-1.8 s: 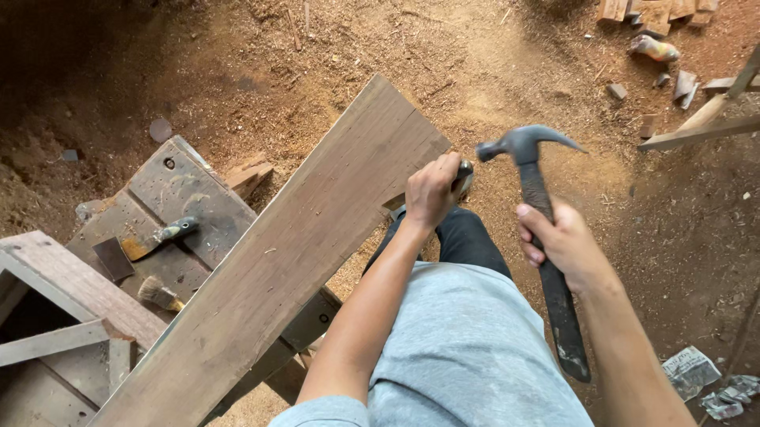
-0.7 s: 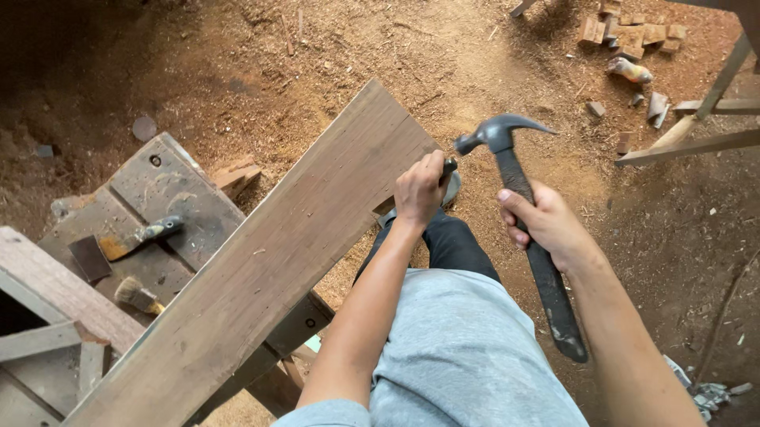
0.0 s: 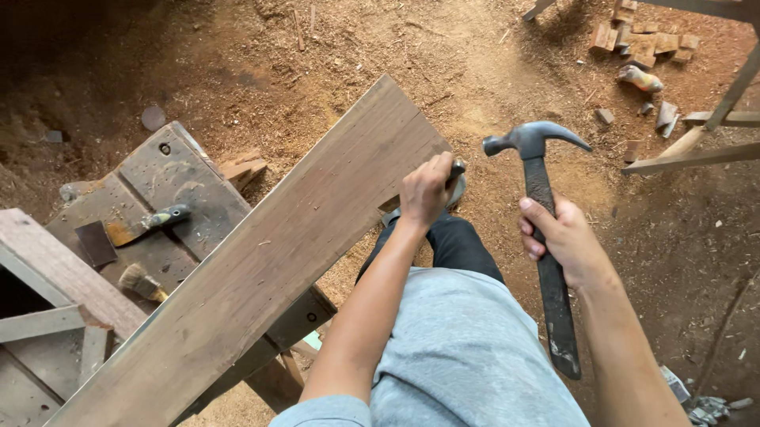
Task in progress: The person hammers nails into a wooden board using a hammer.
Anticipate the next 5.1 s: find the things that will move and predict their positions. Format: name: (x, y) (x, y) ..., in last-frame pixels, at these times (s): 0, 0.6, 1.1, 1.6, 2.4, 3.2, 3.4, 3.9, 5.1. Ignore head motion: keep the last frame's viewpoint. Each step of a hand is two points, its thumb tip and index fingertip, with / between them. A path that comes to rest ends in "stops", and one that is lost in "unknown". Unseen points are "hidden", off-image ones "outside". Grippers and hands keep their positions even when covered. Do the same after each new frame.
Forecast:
claw hammer with black handle: (541, 208) (530, 205) (530, 217) (522, 216) (527, 224) (521, 225) (530, 232) (534, 227) (527, 236)
chisel with dark handle: (432, 184) (431, 185) (431, 189) (428, 190) (423, 199) (423, 200) (424, 205) (426, 199) (430, 198)
left hand: (457, 173)/(448, 168) (458, 173)/(448, 169) (458, 175)/(449, 171) (457, 179)/(446, 173) (451, 188)/(441, 180) (454, 191)/(441, 185) (461, 195)/(444, 190) (455, 188)/(448, 184) (467, 193)/(455, 181)
right hand: (518, 207)/(525, 213) (509, 207)/(516, 216) (513, 215)/(520, 223) (508, 213)/(517, 222) (510, 226)/(517, 234) (505, 234)/(511, 240) (512, 237)/(520, 246) (523, 239)/(531, 248) (510, 242)/(515, 254)

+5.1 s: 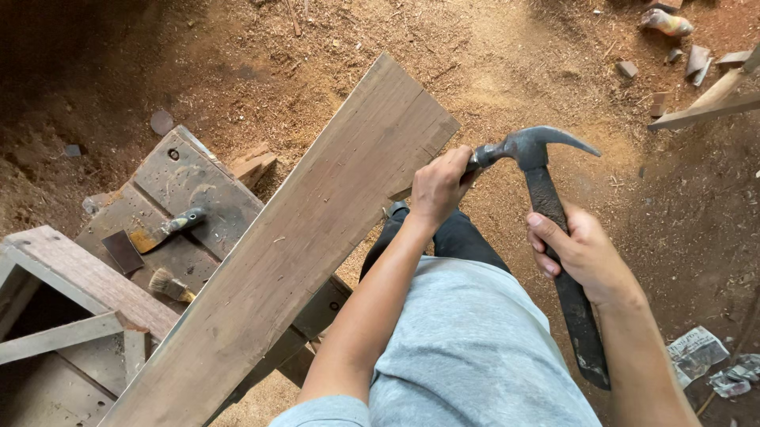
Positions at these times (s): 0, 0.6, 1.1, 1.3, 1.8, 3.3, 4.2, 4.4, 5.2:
claw hammer with black handle: (547, 211) (548, 212) (563, 206) (555, 212) (552, 200) (537, 205) (529, 226) (545, 218) (531, 218)
left hand: (480, 170)/(467, 158) (481, 171)/(469, 159) (479, 169)/(463, 163) (479, 169)/(464, 162) (477, 167)/(461, 160) (475, 164)/(455, 161) (475, 178)/(458, 172) stops
right hand: (529, 219)/(535, 230) (531, 211)/(538, 221) (536, 209)/(542, 218) (531, 213)/(539, 218) (534, 200)/(540, 209) (517, 204)/(526, 212) (514, 228)/(523, 235) (522, 222)/(529, 229) (518, 221)/(525, 230)

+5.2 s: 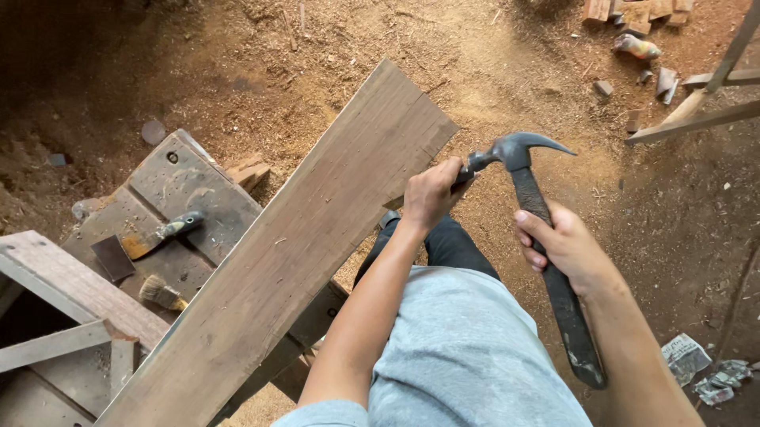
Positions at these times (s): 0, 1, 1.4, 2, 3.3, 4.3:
claw hammer with black handle: (534, 213) (542, 224) (529, 222) (558, 226) (541, 216) (572, 222)
chisel with dark handle: (435, 189) (431, 197) (420, 203) (435, 191) stops
left hand: (476, 177)/(460, 171) (471, 181)/(454, 175) (456, 191)/(437, 186) (474, 183)/(458, 177) (467, 185)/(456, 176) (480, 182)/(459, 179)
right hand: (522, 216)/(528, 225) (520, 222)/(527, 234) (505, 230)/(512, 239) (537, 232)/(539, 239) (518, 224)/(523, 234) (554, 227)/(552, 233)

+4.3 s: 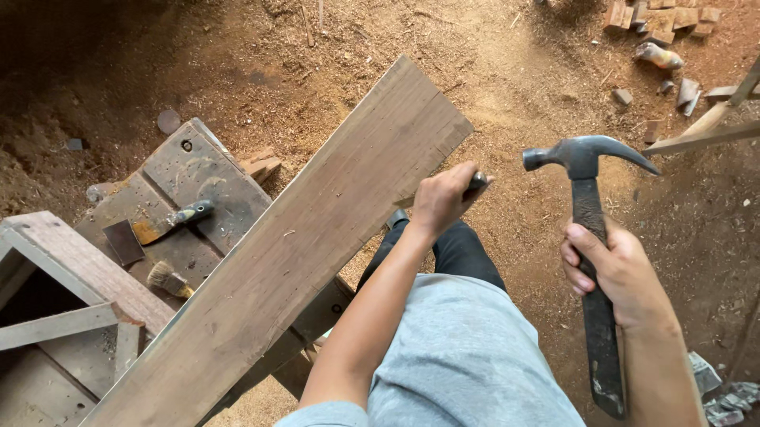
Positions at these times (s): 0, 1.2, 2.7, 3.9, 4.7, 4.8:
claw hammer with black handle: (590, 228) (598, 225) (542, 215) (562, 228) (523, 135) (498, 102)
chisel with dark handle: (448, 193) (444, 196) (444, 186) (444, 192) (410, 166) (411, 160)
left hand: (495, 182)/(474, 179) (484, 185)/(468, 181) (480, 175)/(469, 166) (482, 184)/(466, 182) (431, 131)/(418, 147) (433, 126)/(420, 146)
right hand: (570, 231)/(568, 238) (573, 228)/(575, 236) (527, 220)/(534, 228) (543, 237)/(548, 249) (506, 162)/(520, 151) (492, 128)/(503, 115)

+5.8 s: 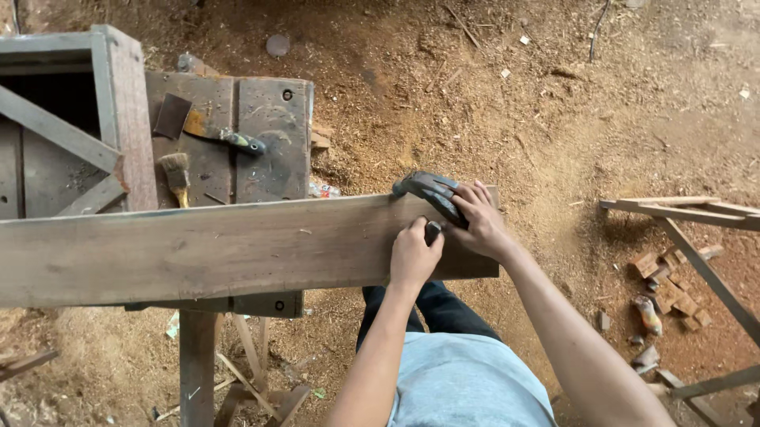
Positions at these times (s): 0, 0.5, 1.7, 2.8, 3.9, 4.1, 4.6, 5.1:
claw hammer with black handle: (449, 209) (453, 244) (473, 250) (468, 207) (128, 94) (93, 128) (58, 147) (49, 155)
chisel with dark handle: (425, 238) (423, 258) (418, 262) (456, 283) (150, 217) (150, 216) (136, 217) (140, 215)
left hand: (440, 230)/(428, 231) (436, 255)/(425, 254) (430, 248)/(421, 248) (446, 251)/(436, 259) (118, 205)/(137, 215) (113, 204)/(118, 209) (97, 190)/(109, 207) (113, 195)/(123, 203)
right hand: (445, 227)/(449, 198) (451, 261)/(456, 232) (476, 266)/(470, 243) (469, 210)/(455, 199) (134, 118)/(142, 108) (95, 143)/(114, 125) (65, 167)/(87, 154) (54, 166)/(76, 159)

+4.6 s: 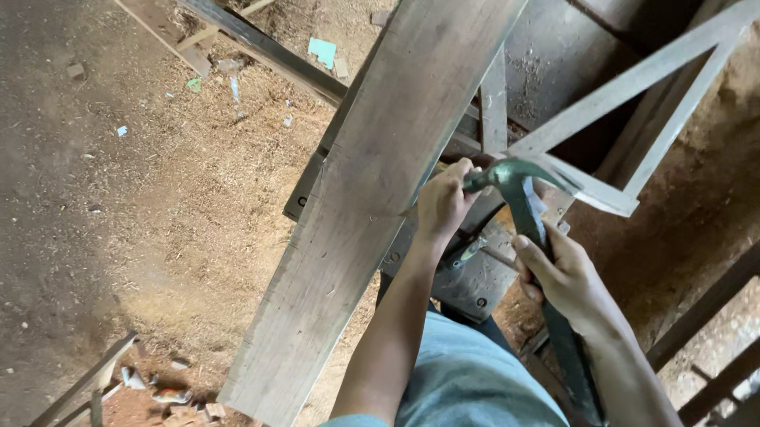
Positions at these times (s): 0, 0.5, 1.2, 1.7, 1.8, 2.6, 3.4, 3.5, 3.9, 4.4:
claw hammer with black handle: (536, 243) (535, 231) (521, 268) (500, 314) (499, 304) (486, 321) (502, 286) (492, 285) (483, 281) (495, 270)
chisel with dark handle: (445, 195) (445, 197) (424, 227) (402, 277) (393, 269) (406, 271) (403, 254) stops
left hand: (489, 181)/(469, 177) (478, 186)/(465, 190) (456, 219)/(442, 218) (426, 258)/(416, 257) (422, 254)/(410, 256) (436, 258)/(427, 253) (429, 236)/(415, 235) (429, 235)/(415, 234) (429, 234)/(417, 233) (426, 232)/(413, 228)
right hand: (515, 239)/(515, 251) (522, 236)/(518, 240) (511, 280)/(512, 292) (481, 306)/(490, 316) (481, 312)/(488, 320) (476, 310)/(481, 319) (486, 283)/(489, 292) (478, 283)/(483, 292) (472, 281)/(479, 287) (477, 266)/(482, 273)

